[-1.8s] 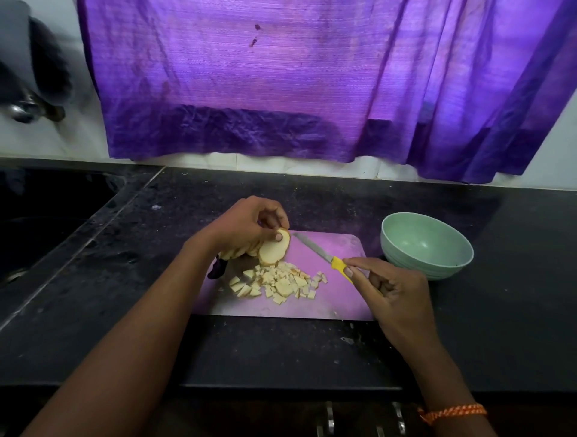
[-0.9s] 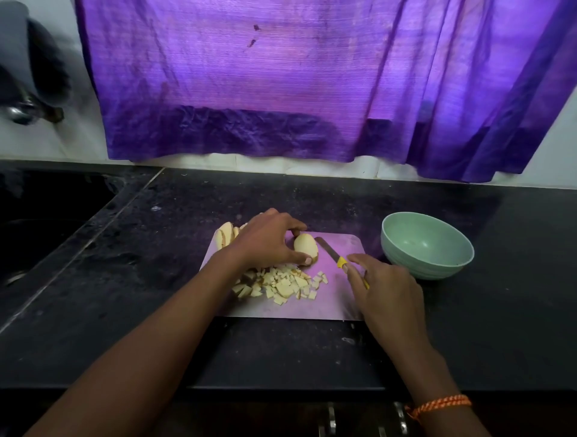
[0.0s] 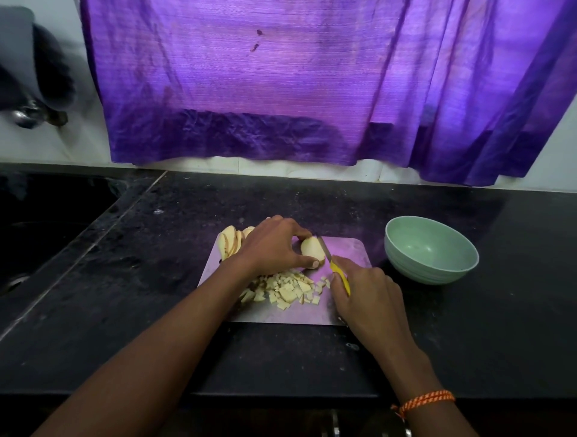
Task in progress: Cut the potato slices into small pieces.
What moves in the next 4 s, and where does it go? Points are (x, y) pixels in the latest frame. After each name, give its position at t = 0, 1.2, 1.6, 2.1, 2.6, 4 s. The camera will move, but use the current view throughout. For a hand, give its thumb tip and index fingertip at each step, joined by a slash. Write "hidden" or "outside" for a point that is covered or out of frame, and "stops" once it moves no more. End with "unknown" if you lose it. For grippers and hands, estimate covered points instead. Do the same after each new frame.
yellow-handled knife: (334, 265) (342, 269) (345, 269) (337, 262) (332, 265) (326, 258)
right hand: (336, 267)/(333, 247) (344, 277)/(343, 257) (351, 270)/(344, 264) (341, 269)/(340, 250) (334, 268)/(332, 247) (333, 264)/(325, 248)

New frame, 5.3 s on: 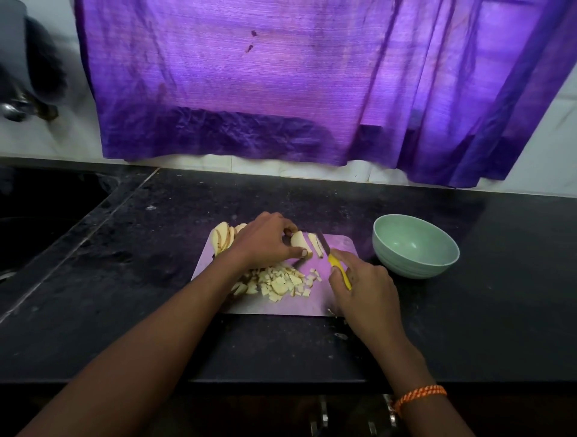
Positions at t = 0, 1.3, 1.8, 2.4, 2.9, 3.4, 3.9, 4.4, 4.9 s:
yellow-handled knife: (332, 259) (316, 255) (314, 257) (329, 271) (316, 255) (317, 255) (316, 257) (332, 274) (326, 256)
right hand: (334, 266)/(334, 245) (319, 256)/(316, 237) (317, 259)/(312, 244) (329, 275)/(329, 256) (321, 260)/(317, 240) (320, 260)/(316, 240) (318, 257)/(313, 241) (332, 281)/(328, 261) (327, 263)/(327, 242)

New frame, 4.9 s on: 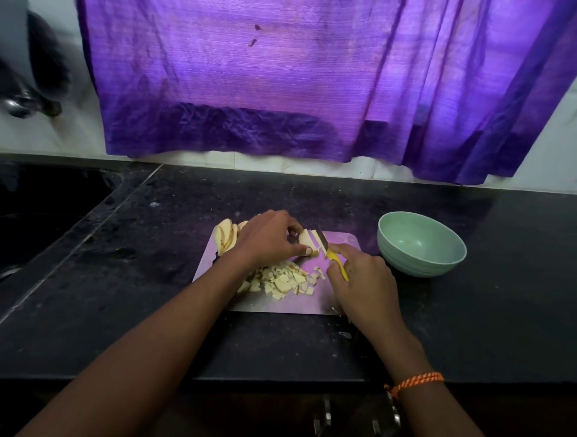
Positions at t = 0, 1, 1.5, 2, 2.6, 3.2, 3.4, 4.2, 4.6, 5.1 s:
yellow-handled knife: (330, 254) (323, 261) (338, 268) (319, 252) (318, 255) (324, 265) (333, 272) (335, 265) (321, 257) (320, 262)
left hand: (316, 246)/(305, 226) (312, 245)/(303, 227) (313, 244)/(303, 226) (312, 245)/(302, 227) (313, 246)/(302, 230) (309, 245)/(302, 228) (309, 245)/(303, 228) (310, 244)/(307, 239) (308, 244)/(307, 238) (313, 246)/(311, 241)
right hand: (332, 260)/(331, 240) (322, 264)/(318, 246) (340, 277)/(338, 256) (322, 256)/(319, 238) (319, 257)/(318, 241) (324, 269)/(321, 249) (334, 279)/(331, 257) (337, 274)/(336, 252) (322, 262)/(321, 242) (319, 262)/(317, 244)

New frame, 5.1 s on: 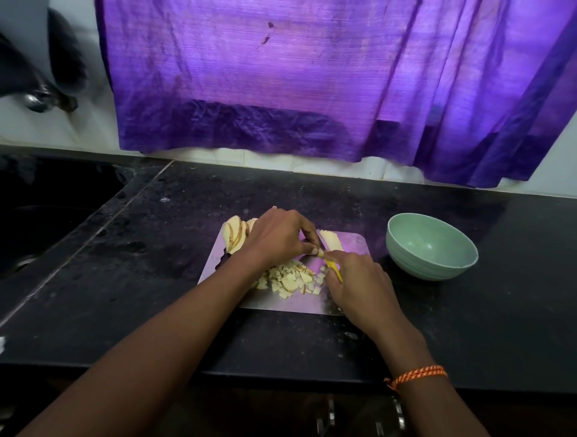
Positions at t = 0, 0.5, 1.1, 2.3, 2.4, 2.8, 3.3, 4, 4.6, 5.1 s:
yellow-handled knife: (328, 261) (339, 274) (332, 259) (328, 257) (328, 258) (329, 262) (346, 279) (327, 258) (333, 270) (366, 257)
left hand: (321, 245)/(319, 241) (322, 243)/(318, 240) (311, 240)/(308, 238) (313, 239)/(313, 239) (313, 240)/(313, 240) (318, 242)/(314, 240) (317, 239)/(312, 240) (309, 239)/(306, 238) (315, 238)/(313, 240) (315, 240)/(312, 240)
right hand: (327, 262)/(325, 243) (339, 280)/(337, 261) (337, 268)/(334, 245) (332, 261)/(330, 237) (331, 263)/(329, 240) (329, 264)/(323, 244) (346, 286)/(342, 265) (330, 265)/(327, 242) (332, 275)/(328, 253) (369, 265)/(365, 246)

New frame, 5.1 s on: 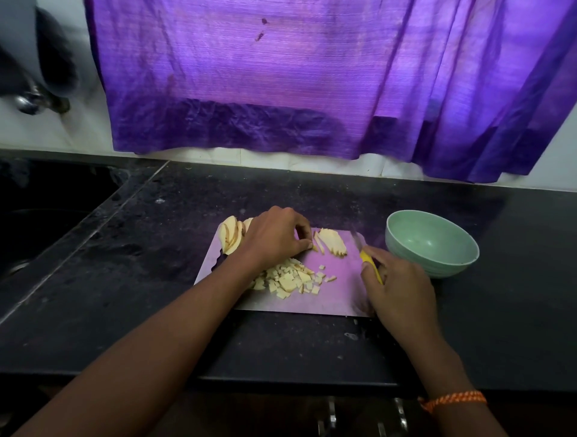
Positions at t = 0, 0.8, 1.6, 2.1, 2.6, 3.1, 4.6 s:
yellow-handled knife: (364, 256) (354, 256) (350, 262) (345, 261) (344, 259) (345, 259) (349, 260)
left hand: (313, 239)/(310, 239) (312, 241)/(339, 231) (307, 233)/(303, 225) (314, 248)/(303, 233) (315, 245)/(309, 227) (325, 246)/(319, 226) (326, 241)/(317, 224)
right hand: (367, 264)/(363, 245) (355, 265)/(353, 248) (349, 267)/(348, 249) (344, 266)/(341, 244) (347, 262)/(342, 242) (348, 262)/(344, 242) (351, 271)/(346, 244)

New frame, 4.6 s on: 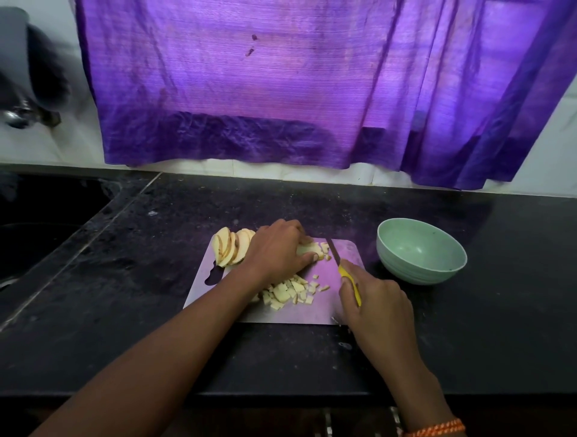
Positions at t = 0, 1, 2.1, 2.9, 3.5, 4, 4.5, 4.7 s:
yellow-handled knife: (342, 269) (335, 285) (318, 268) (317, 263) (312, 266) (325, 279) (310, 262) (308, 263)
left hand: (319, 250)/(309, 234) (313, 247)/(300, 233) (313, 247)/(301, 234) (304, 245)/(294, 231) (302, 244)/(297, 234) (302, 243)/(292, 231) stops
right hand: (344, 280)/(338, 253) (334, 288)/(331, 262) (321, 269)/(318, 248) (321, 265)/(317, 244) (315, 267)/(312, 249) (328, 284)/(324, 260) (313, 261)/(310, 242) (312, 262)/(310, 243)

